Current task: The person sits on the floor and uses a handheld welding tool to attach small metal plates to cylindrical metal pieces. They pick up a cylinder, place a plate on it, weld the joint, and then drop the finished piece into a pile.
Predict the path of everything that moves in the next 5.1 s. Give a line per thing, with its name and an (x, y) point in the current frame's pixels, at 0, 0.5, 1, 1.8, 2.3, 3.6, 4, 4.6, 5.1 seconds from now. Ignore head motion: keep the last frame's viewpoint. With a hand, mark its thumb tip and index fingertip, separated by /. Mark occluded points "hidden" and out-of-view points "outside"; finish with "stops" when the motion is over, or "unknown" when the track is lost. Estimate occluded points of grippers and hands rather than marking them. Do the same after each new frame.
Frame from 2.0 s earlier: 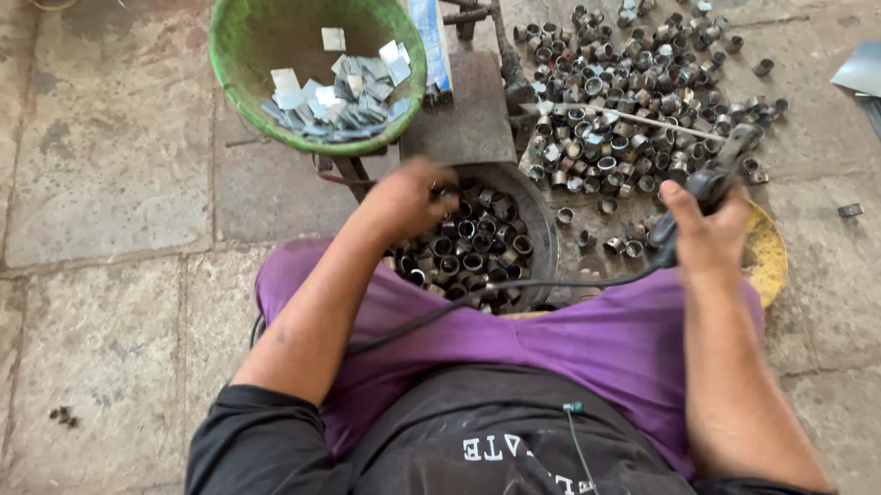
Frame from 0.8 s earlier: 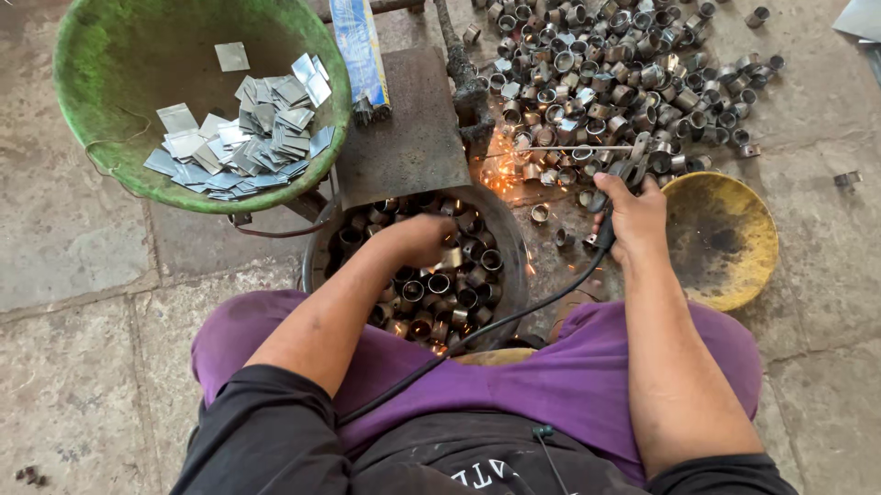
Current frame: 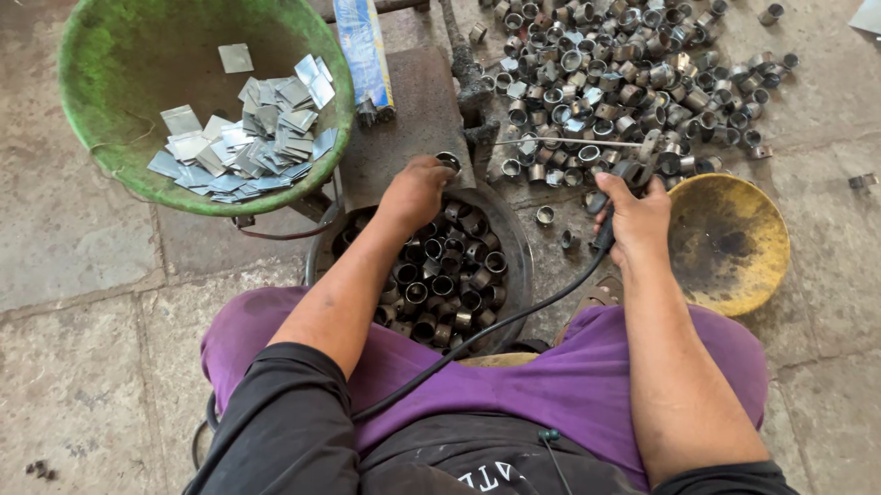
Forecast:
welding electrode holder with rod: (626, 183) (593, 184) (623, 176) (626, 192) (611, 179) (625, 183) (646, 185) (622, 223) (620, 227)
left hand: (442, 180)/(453, 173) (329, 104)/(321, 89) (302, 105)/(297, 96) (441, 182)/(431, 155) (444, 185)/(431, 149) (437, 172)/(421, 133) (437, 171)/(422, 131) (436, 172)/(430, 161) (436, 171)/(430, 157)
right hand: (601, 176)/(617, 178) (565, 195)/(597, 167) (596, 174)/(612, 174) (608, 182)/(620, 188) (585, 194)/(617, 177) (602, 180)/(624, 173) (613, 191)/(653, 172) (583, 235)/(632, 195) (579, 242)/(629, 199)

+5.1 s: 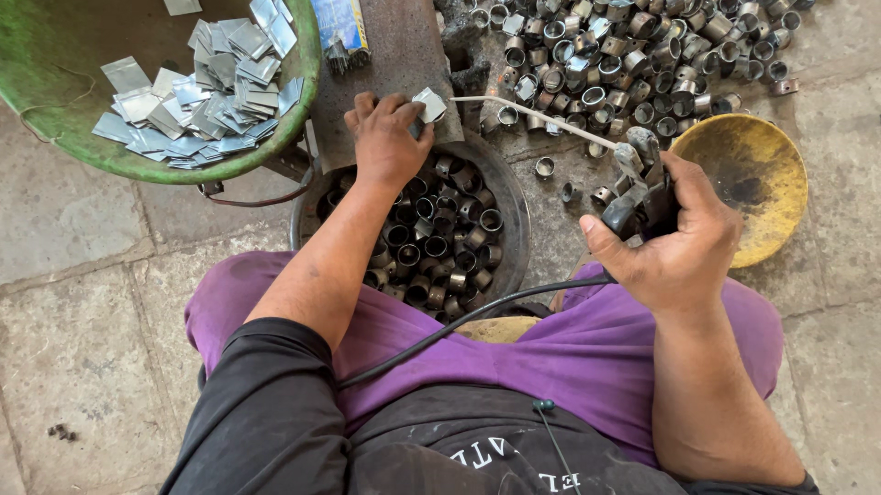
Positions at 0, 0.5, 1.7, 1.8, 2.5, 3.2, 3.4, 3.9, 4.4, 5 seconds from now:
welding electrode holder with rod: (636, 197) (626, 199) (617, 193) (627, 191) (595, 209) (588, 208) (604, 210) (650, 190) (737, 178) (767, 176)
short metal cylinder: (420, 118) (420, 118) (420, 118) (420, 118) (420, 118) (420, 118) (420, 118) (420, 118) (440, 115) hidden
small square metal plate: (428, 104) (426, 102) (420, 98) (420, 99) (433, 105) (433, 105) (433, 105) (433, 105) (449, 104) hidden
left hand: (427, 128)/(420, 112) (425, 127)/(419, 118) (421, 133)/(411, 106) (423, 132)/(413, 112) (367, 79)/(359, 42) (371, 76)/(361, 41) (363, 74)/(355, 36) (397, 100)/(387, 41) (446, 137)/(456, 59) (444, 216)/(435, 193)
right hand: (588, 214)/(648, 162) (577, 218)/(630, 167) (573, 211)/(620, 156) (577, 207)/(631, 152) (549, 227)/(598, 170) (543, 226)/(585, 176) (554, 225)/(599, 170) (600, 193)/(651, 157) (809, 148)/(755, 146) (861, 167)/(774, 155)

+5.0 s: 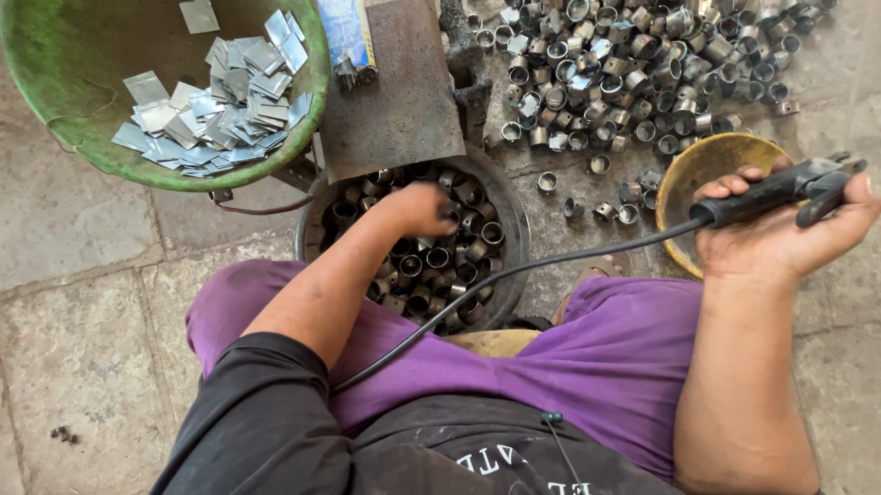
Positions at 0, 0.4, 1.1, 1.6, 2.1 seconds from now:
welding electrode holder with rod: (774, 193) (737, 181) (728, 181) (718, 179) (703, 172)
short metal cylinder: hidden hidden (483, 161) (444, 132) (446, 132)
left hand: (451, 225)/(443, 203) (415, 200)/(399, 186) (472, 163)/(475, 150) (422, 132)/(426, 121) (286, 71)/(270, 42)
right hand: (868, 185)/(781, 172) (803, 158)/(745, 155) (784, 152)/(732, 153) (770, 149)/(724, 151) (732, 142)/(706, 141)

